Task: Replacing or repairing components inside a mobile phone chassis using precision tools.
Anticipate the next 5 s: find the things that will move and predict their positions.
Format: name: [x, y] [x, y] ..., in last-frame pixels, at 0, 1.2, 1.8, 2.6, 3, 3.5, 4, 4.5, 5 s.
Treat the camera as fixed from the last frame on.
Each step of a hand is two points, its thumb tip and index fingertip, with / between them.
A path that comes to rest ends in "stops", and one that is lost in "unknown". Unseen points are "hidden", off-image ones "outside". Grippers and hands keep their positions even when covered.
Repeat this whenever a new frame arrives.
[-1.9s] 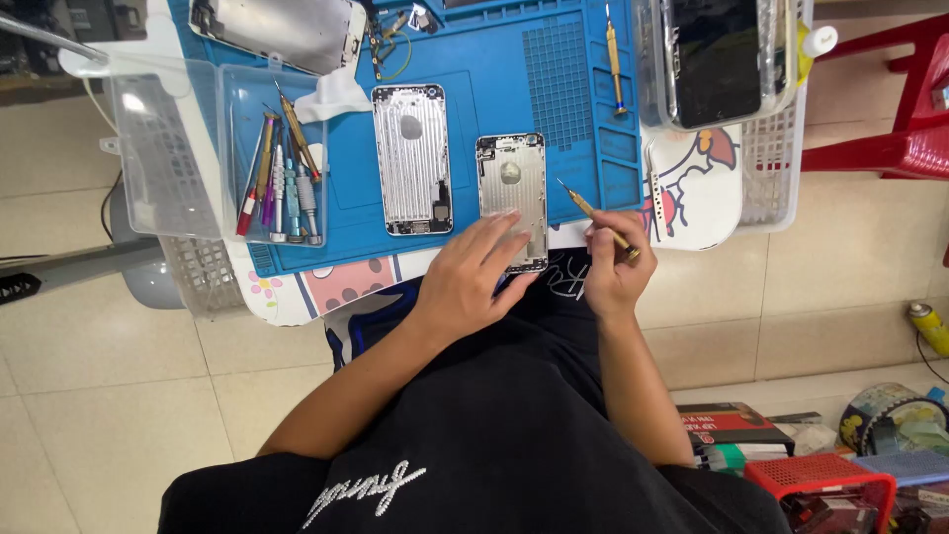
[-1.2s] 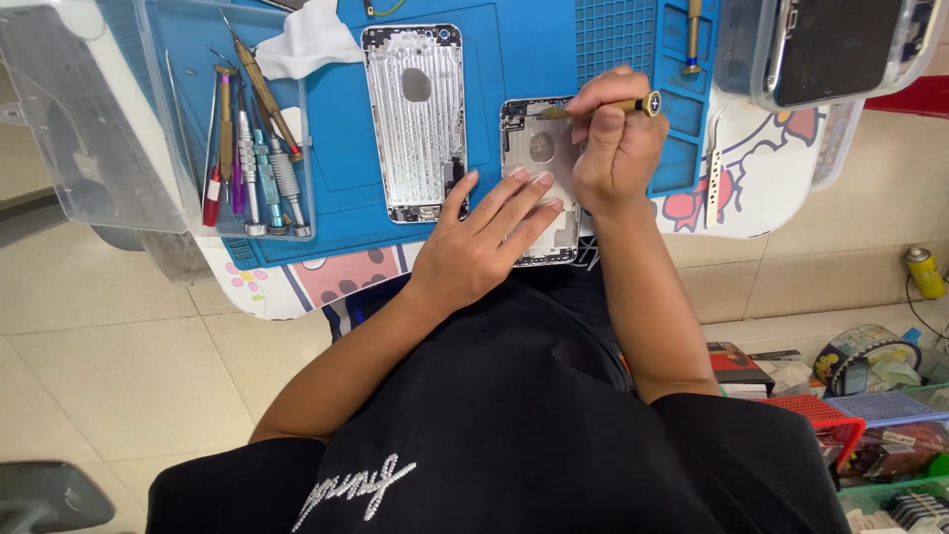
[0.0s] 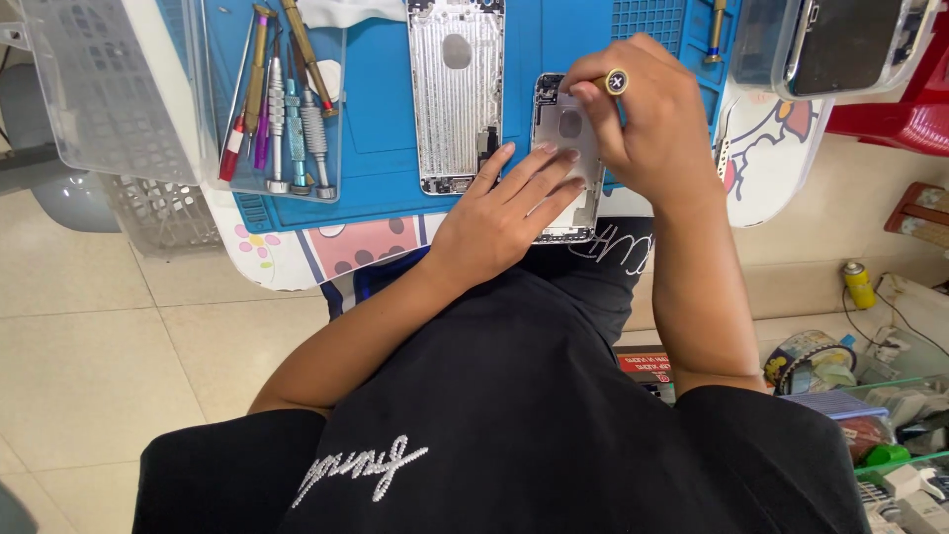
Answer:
gold precision screwdriver: [602, 85] [587, 87] [586, 89] [657, 75] [669, 55] [657, 66] [684, 58] [676, 55] [648, 55]
left hand: [546, 210]/[576, 179] [551, 217]/[578, 187] [544, 218]/[581, 189] [552, 262]/[592, 216] [565, 153]/[564, 76] [581, 94]/[593, 33] [571, 86]/[586, 24] [560, 233]/[577, 177] [566, 227]/[568, 181]
right hand: [589, 85]/[582, 91] [587, 91]/[576, 64] [589, 86]/[567, 27] [644, 76]/[646, 22] [667, 42]/[686, 13] [658, 51]/[666, 40] [699, 42]/[696, 34] [666, 58]/[675, 40] [651, 44]/[640, 44]

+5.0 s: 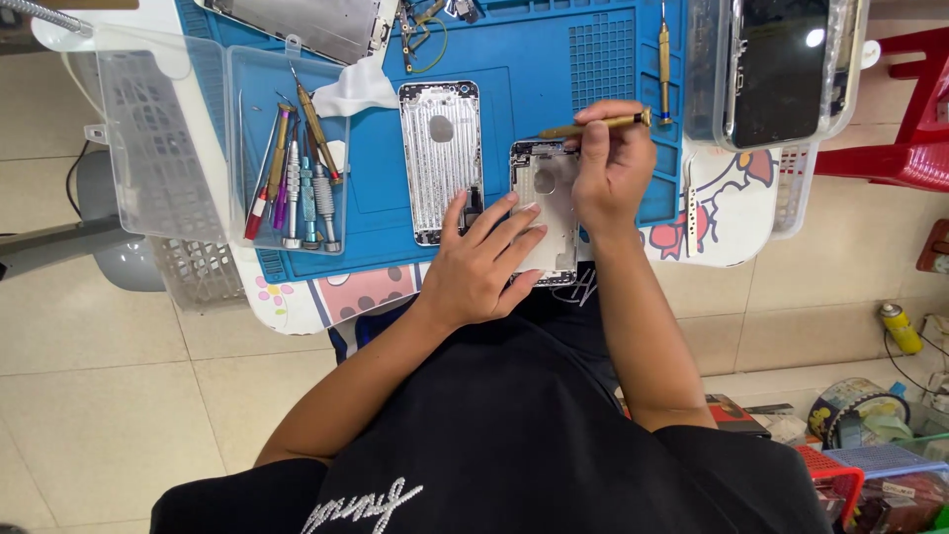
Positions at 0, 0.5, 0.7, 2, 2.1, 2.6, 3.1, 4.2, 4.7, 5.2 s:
gold precision screwdriver: [593, 126] [570, 135] [568, 140] hidden hidden [553, 135] [576, 141] [608, 130] [615, 130] [624, 133]
left hand: [539, 273]/[538, 232] [539, 268]/[540, 227] [540, 265]/[539, 226] [546, 268]/[545, 227] [545, 269]/[545, 228] [544, 270]/[546, 232] [543, 272]/[545, 235] [554, 153]/[540, 100] [565, 143]/[551, 100] [549, 152]/[553, 99]
right hand: [594, 118]/[587, 118] [566, 132]/[562, 129] [555, 134]/[555, 134] [528, 146]/[542, 121] [537, 137]/[529, 127] [542, 152]/[527, 114] [561, 152]/[541, 118] [594, 115]/[613, 104] [599, 120]/[615, 111] [613, 119]/[630, 113]

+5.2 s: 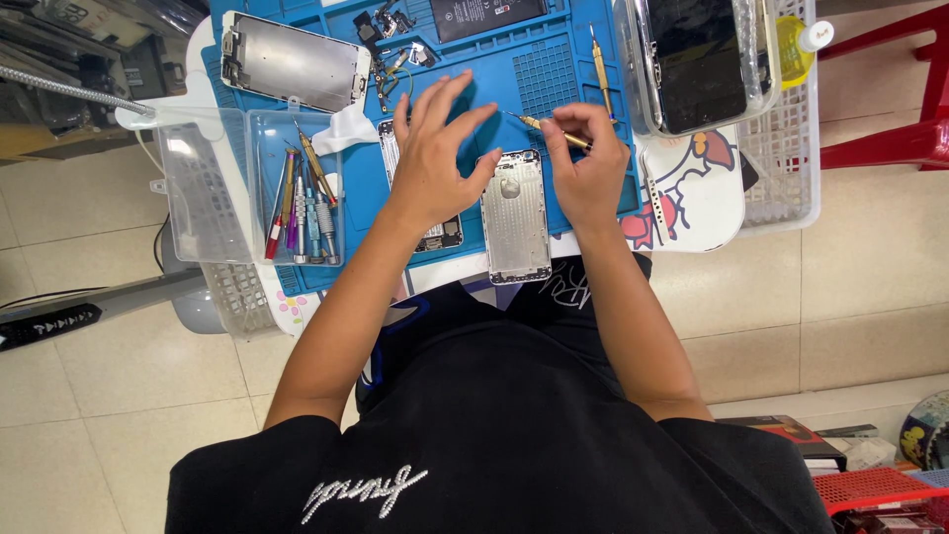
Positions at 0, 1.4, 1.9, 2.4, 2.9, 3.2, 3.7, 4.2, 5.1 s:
gold precision screwdriver: [559, 133] [549, 128] [559, 124] [556, 123] [550, 139] [550, 130] [518, 145] [506, 147] [495, 155]
left hand: [497, 158]/[493, 114] [511, 150]/[496, 114] [488, 130]/[492, 113] [465, 120]/[490, 109] [461, 128]/[476, 101] [477, 233]/[482, 198] [479, 241]/[478, 200] stops
right hand: [547, 123]/[560, 115] [535, 120]/[548, 113] [547, 112]/[559, 106] [543, 114]/[557, 108] [553, 120]/[556, 126] [548, 123]/[548, 126] [519, 139]/[516, 142] [499, 144]/[501, 150] [472, 157]/[485, 153]

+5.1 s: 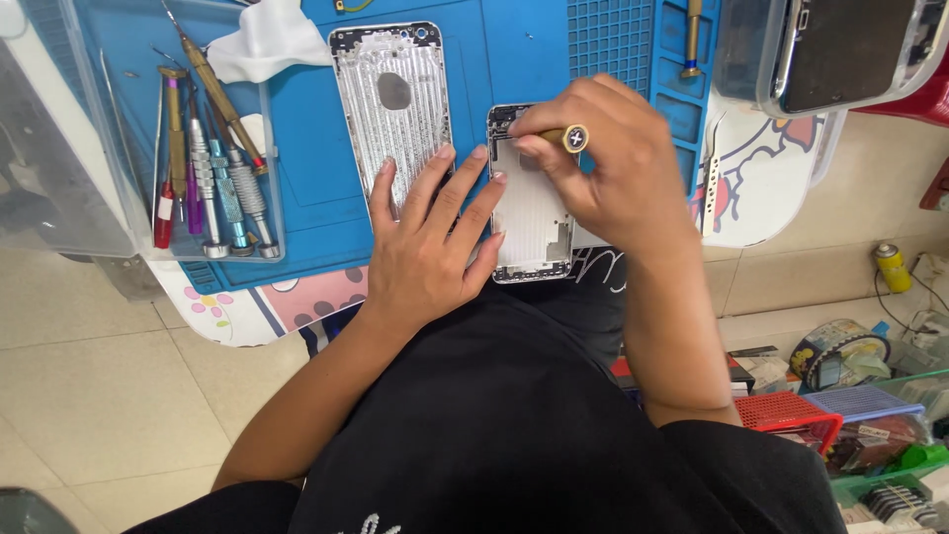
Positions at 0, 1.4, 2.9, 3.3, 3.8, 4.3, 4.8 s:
gold precision screwdriver: [552, 136] hidden [569, 150] [600, 109] [606, 130] [589, 121] [605, 118]
left hand: [496, 234]/[498, 179] [503, 249]/[504, 194] stops
right hand: [517, 138]/[533, 126] [498, 151]/[526, 142] [571, 163]/[532, 136] [592, 108]/[584, 99] [592, 126]/[591, 123] [581, 111]/[574, 112] [599, 109]/[588, 110]

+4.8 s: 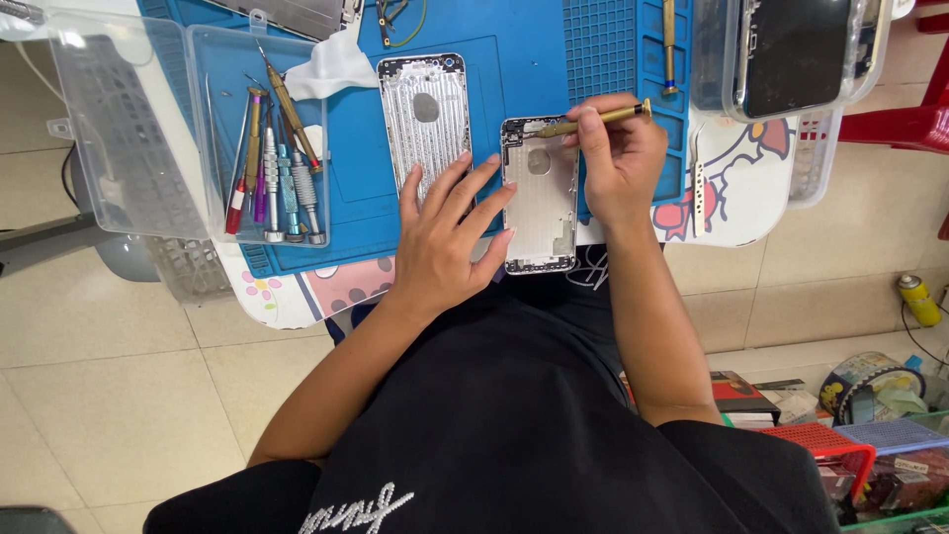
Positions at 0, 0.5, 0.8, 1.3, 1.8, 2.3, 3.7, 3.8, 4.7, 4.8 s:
gold precision screwdriver: [590, 122] [600, 118] [599, 116] [621, 91] [616, 94] [615, 90] [612, 90] [612, 88] [598, 109] [594, 107]
small black phone bracket: hidden hidden hidden hidden hidden hidden [509, 69] [508, 37] stops
left hand: [509, 232]/[510, 189] [525, 154]/[516, 124] [528, 136]/[521, 134] [528, 69]/[517, 67] [516, 67]/[526, 61] [497, 87]/[529, 59] [507, 65]/[490, 62] [502, 36]/[491, 30] [522, 211]/[516, 149] [529, 210]/[521, 144]
right hand: [584, 113]/[576, 116] [603, 111]/[591, 108] [600, 108]/[589, 108] [630, 84]/[615, 82] [621, 85]/[607, 85] [620, 88]/[604, 88] [629, 92]/[603, 81] [626, 92]/[601, 81] [617, 102]/[585, 103] [615, 102]/[584, 102]

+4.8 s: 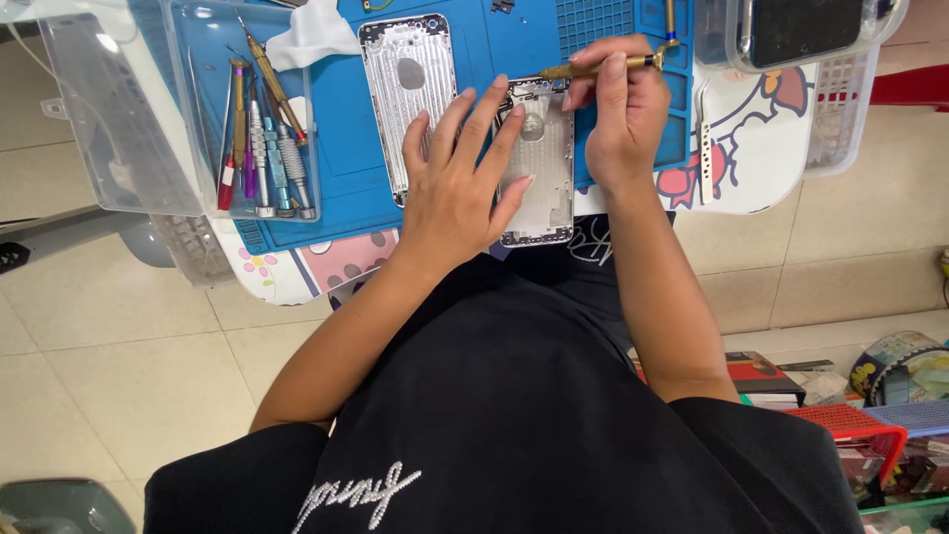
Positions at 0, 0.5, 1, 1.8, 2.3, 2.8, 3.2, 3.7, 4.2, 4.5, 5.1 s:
gold precision screwdriver: [596, 67] [598, 73] [614, 111] [617, 180] [623, 229] [649, 262] [650, 323] [559, 370] [504, 348] [505, 352] [489, 351]
larger silver phone housing: [535, 162] [535, 162] [535, 162] [535, 162] [547, 155] [530, 239] [494, 349] [504, 350] [478, 334] [504, 327] [517, 322]
left hand: [529, 181]/[518, 110] [525, 175]/[508, 110] [503, 215]/[508, 170] [488, 250]/[467, 248] [524, 234]/[527, 263] [429, 241]/[472, 191] [335, 305]/[452, 256] [381, 298]/[498, 257] [362, 326]/[501, 286] [397, 312]/[495, 286] [379, 318]/[474, 293]
right hand: [616, 59]/[585, 62] [614, 64]/[581, 72] [584, 139]/[596, 106] [618, 179]/[613, 161] [581, 226]/[601, 231] [608, 271]/[630, 277] [617, 336]/[621, 339] [558, 376]/[578, 335] [503, 352]/[517, 327] [512, 355]/[526, 337] [491, 363]/[510, 340]

